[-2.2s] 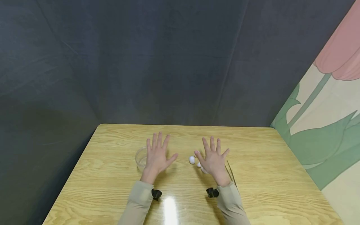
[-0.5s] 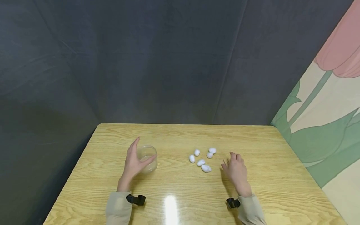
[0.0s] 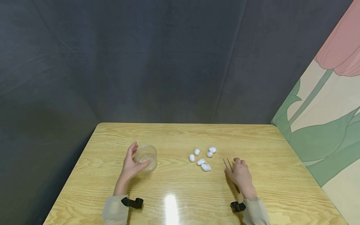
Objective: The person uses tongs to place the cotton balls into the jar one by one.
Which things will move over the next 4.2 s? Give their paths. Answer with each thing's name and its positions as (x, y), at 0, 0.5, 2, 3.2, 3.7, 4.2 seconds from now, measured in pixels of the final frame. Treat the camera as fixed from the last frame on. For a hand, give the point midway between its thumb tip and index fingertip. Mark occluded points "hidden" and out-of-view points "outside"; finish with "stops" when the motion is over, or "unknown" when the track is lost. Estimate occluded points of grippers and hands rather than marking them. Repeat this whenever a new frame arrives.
metal tongs: (230, 170) (231, 170) (225, 169) (219, 170) (216, 171) (216, 172)
right hand: (235, 166) (236, 172) (232, 172) (226, 173) (224, 174) (223, 175)

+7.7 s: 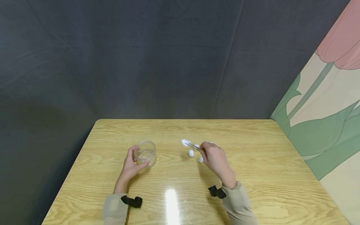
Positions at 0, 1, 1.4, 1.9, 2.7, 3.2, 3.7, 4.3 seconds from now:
metal tongs: (197, 148) (186, 148) (182, 146) (177, 144) (167, 146) (161, 150) (159, 152) (163, 151)
white cotton ball: (186, 143) (174, 142) (170, 141) (165, 139) (155, 142) (149, 147) (147, 150) (150, 153)
right hand: (205, 151) (194, 150) (190, 149) (184, 148) (175, 149) (169, 152) stops

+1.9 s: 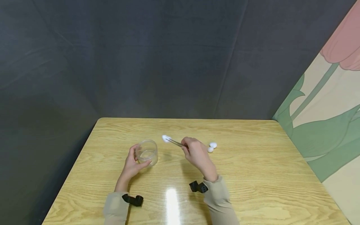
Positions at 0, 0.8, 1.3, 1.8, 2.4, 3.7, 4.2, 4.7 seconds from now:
metal tongs: (178, 144) (168, 146) (163, 149) (160, 151) (164, 150) (177, 149) (181, 150) (187, 152)
white cotton ball: (167, 139) (156, 142) (151, 146) (149, 149) (151, 152) stops
right hand: (186, 147) (176, 148) (171, 151) (169, 153) (171, 153) (183, 152) (188, 153) (194, 154)

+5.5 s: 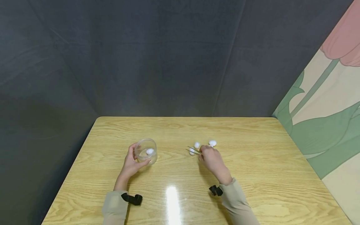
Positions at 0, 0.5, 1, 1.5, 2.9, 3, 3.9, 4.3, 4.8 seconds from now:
metal tongs: (197, 151) (201, 153) (201, 154) (200, 157) (197, 152) (196, 152) (189, 149) (185, 148) (180, 148)
white cotton ball: (192, 151) (192, 151) (191, 151) (191, 151) (187, 145) (186, 144) (179, 141) (174, 141) (169, 141)
right hand: (205, 154) (209, 157) (208, 158) (207, 159) (204, 155) (203, 154) (196, 151) (192, 151) (188, 150)

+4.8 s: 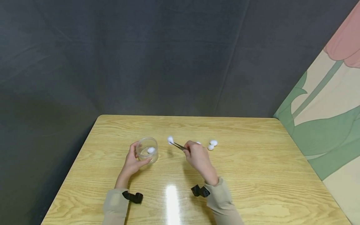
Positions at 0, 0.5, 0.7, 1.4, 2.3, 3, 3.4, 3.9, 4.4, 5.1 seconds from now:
metal tongs: (181, 148) (177, 146) (175, 147) (169, 147) (163, 147) (161, 149) (163, 149) (165, 148) (170, 148) (179, 147)
white cotton ball: (170, 140) (167, 139) (164, 139) (158, 140) (152, 141) (151, 158) stops
right hand: (189, 150) (185, 150) (182, 150) (177, 149) (171, 150) (168, 151) (170, 151) (172, 151) (178, 150) (185, 149)

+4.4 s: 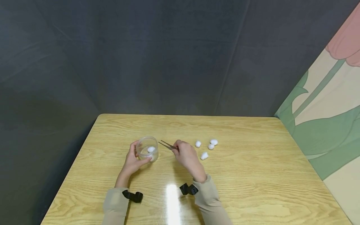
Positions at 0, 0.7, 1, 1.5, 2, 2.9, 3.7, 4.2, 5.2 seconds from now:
metal tongs: (170, 147) (179, 146) (181, 145) (187, 144) (191, 145) (201, 145) (211, 154) (215, 157) (216, 158)
right hand: (177, 149) (185, 149) (187, 148) (193, 147) (198, 148) (208, 149) (218, 157) (222, 160) (224, 160)

